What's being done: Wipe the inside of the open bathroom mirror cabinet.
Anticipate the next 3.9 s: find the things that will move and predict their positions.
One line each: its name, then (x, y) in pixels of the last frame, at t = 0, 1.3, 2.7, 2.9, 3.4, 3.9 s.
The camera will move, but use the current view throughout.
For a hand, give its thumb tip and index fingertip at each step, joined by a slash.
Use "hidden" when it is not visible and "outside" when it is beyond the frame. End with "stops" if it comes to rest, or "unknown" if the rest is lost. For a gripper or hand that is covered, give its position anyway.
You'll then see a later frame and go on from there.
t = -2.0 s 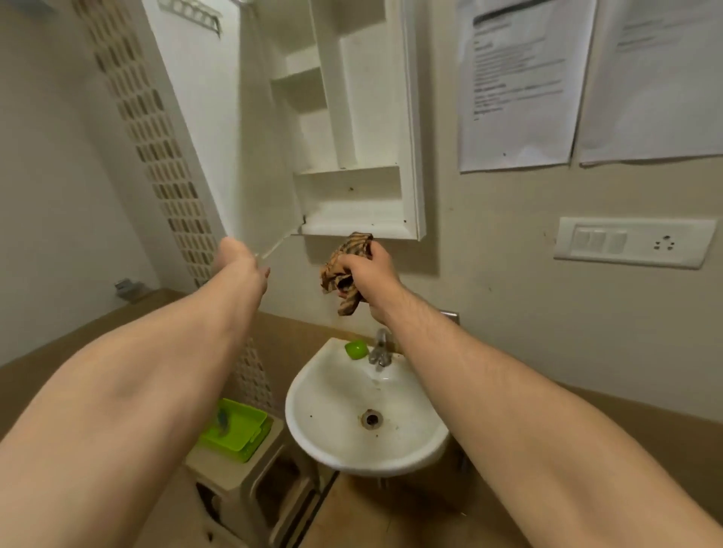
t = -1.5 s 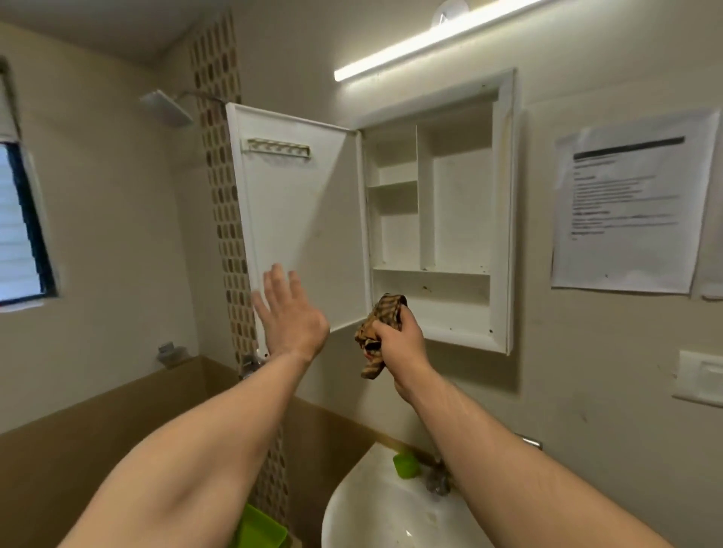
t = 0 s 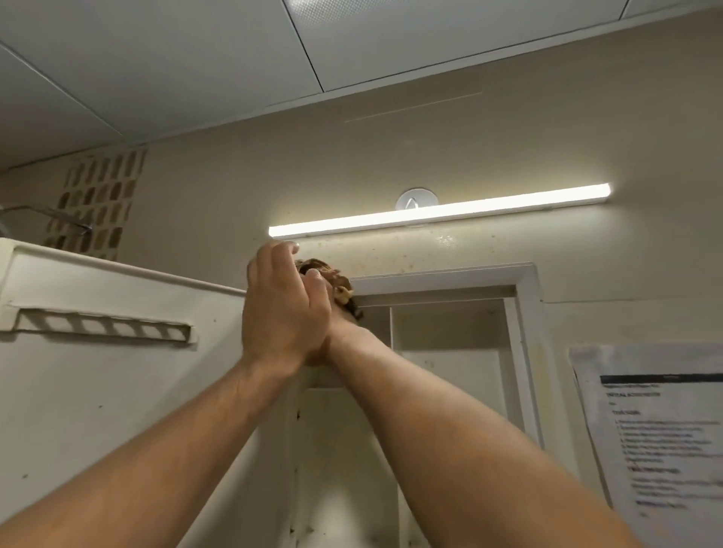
brown striped rag: (331, 287) (540, 339) (530, 289) (532, 434) outside outside
left hand: (309, 271)/(294, 248) (504, 336)/(478, 282) (515, 378)/(483, 323) (507, 413)/(479, 352) (525, 456)/(491, 394) outside/(511, 494)
right hand: (277, 309)/(281, 286) (506, 377)/(534, 343) (502, 328)/(507, 285) (545, 498)/(509, 437) outside outside

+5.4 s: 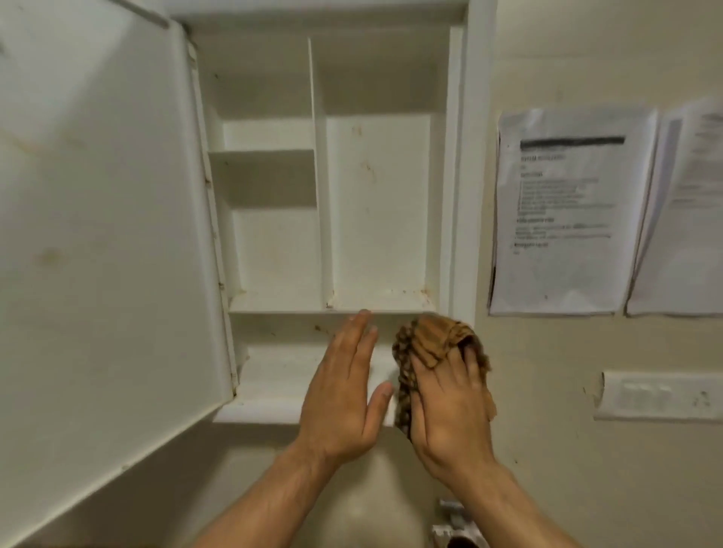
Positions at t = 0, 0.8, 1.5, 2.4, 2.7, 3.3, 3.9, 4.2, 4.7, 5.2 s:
brown striped rag: (435, 350) (331, 101) (330, 213) (346, 298) (379, 142) (360, 101) (398, 114) (402, 114) (344, 189) (383, 292)
left hand: (388, 374)/(373, 321) (315, 170)/(305, 124) (292, 153)/(282, 112) (307, 158)/(310, 144) (306, 167)/(306, 140) (310, 174)/(306, 141) (314, 176)/(304, 141) (314, 174)/(304, 138) stops
right hand: (413, 386)/(404, 347) (310, 101)/(303, 103) (294, 169)/(291, 186) (344, 301)/(335, 296) (364, 148)/(387, 99) (330, 151)/(338, 104) (362, 170)/(381, 110) (365, 161)/(393, 109) (342, 226)/(328, 190) (360, 283)/(366, 280)

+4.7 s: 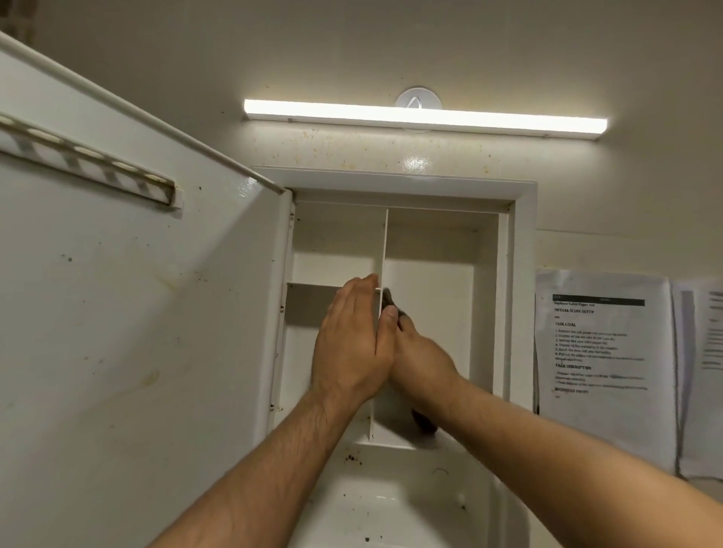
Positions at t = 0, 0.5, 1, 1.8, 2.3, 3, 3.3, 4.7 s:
brown striped rag: (395, 316) (429, 425) (461, 329) (435, 444) (457, 431) (417, 435) (484, 480) (423, 431)
left hand: (387, 305)/(372, 275) (387, 308)/(372, 277) (386, 309)/(371, 278) (392, 307)/(371, 274) (395, 309)/(371, 277) (388, 315)/(368, 279) (385, 313)/(366, 275) (398, 315)/(371, 277)
right hand: (390, 350)/(380, 316) (406, 412)/(409, 408) (461, 365)/(450, 346) (429, 442)/(426, 443) (419, 409)/(423, 409) (441, 439)/(414, 435) (460, 451)/(466, 457) (442, 437)/(413, 432)

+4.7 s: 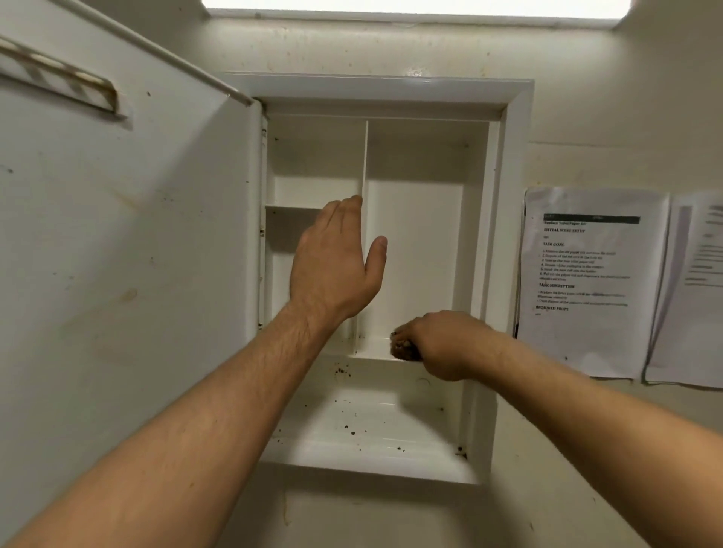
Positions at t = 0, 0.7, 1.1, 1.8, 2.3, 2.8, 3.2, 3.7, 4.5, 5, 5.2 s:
brown striped rag: (404, 345) (474, 488) (437, 352) (319, 163) (298, 159) (336, 187) (336, 229) (298, 211) (317, 303) (307, 305) (326, 241)
left hand: (377, 235)/(351, 196) (374, 238)/(352, 198) (352, 258)/(348, 204) (244, 219)/(247, 185) (270, 227)/(268, 200) (283, 235)/(278, 201) (286, 225)/(279, 185) (294, 216)/(283, 187) (293, 302)/(281, 271) (293, 320)/(283, 290) (305, 317)/(294, 287)
right hand: (421, 349)/(396, 346) (477, 459)/(483, 466) (440, 316)/(423, 346) (282, 198)/(305, 159) (271, 189)/(284, 164) (304, 199)/(329, 199) (270, 200)/(275, 208) (292, 216)/(294, 208) (291, 329)/(280, 307) (294, 337)/(273, 304) (330, 298)/(324, 241)

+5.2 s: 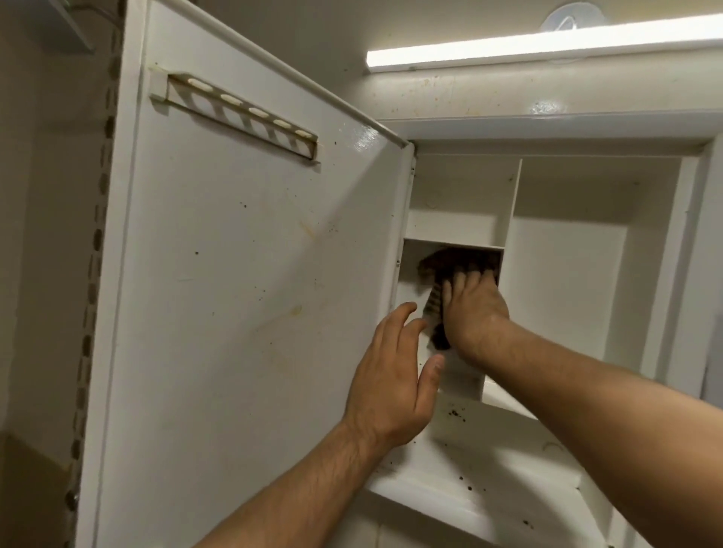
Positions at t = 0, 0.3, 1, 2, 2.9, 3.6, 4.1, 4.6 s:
brown striped rag: (452, 273) (458, 291) (411, 278) (442, 388) (423, 391) (525, 480) (390, 357) (427, 386)
left hand: (437, 351)/(424, 318) (419, 349)/(407, 318) (410, 366)/(407, 307) (411, 384)/(408, 338) (423, 334)/(428, 330) (384, 342)/(412, 357) (377, 384)/(398, 415) (398, 403)/(415, 436)
right hand: (451, 333)/(449, 273) (457, 335)/(448, 284) (391, 335)/(391, 301) (426, 382)/(450, 389) (449, 397)/(429, 391) (529, 473)/(514, 455) (402, 377)/(402, 373) (450, 383)/(464, 387)

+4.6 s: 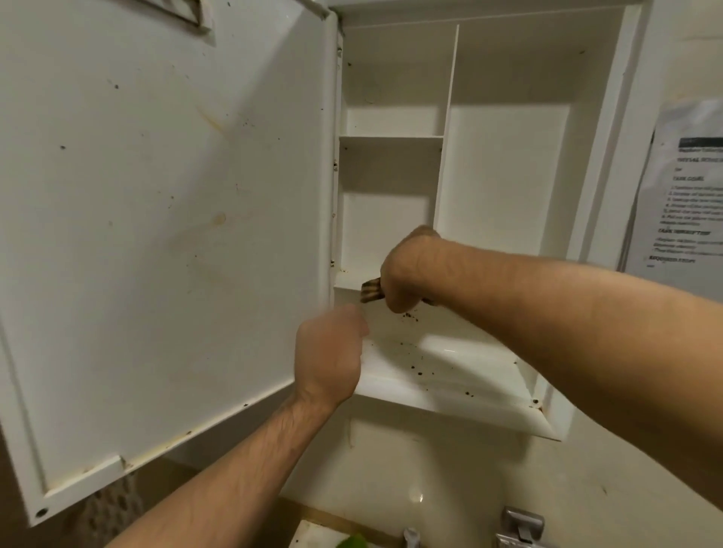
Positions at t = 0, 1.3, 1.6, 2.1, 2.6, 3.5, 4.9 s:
brown striped rag: (376, 290) (361, 280) (344, 283) (382, 308) (470, 361) (363, 324) (454, 383)
left hand: (343, 305)/(364, 334) (348, 328)/(357, 359) (354, 344)/(362, 376) (359, 350)/(363, 373) (405, 357)/(394, 325) (355, 347)/(350, 312) (415, 373)/(409, 339)
right hand: (399, 285)/(411, 286) (377, 264)/(378, 267) (369, 280)/(350, 284) (404, 299)/(399, 294) (478, 354)/(468, 344) (364, 350)/(353, 341) (471, 411)/(463, 381)

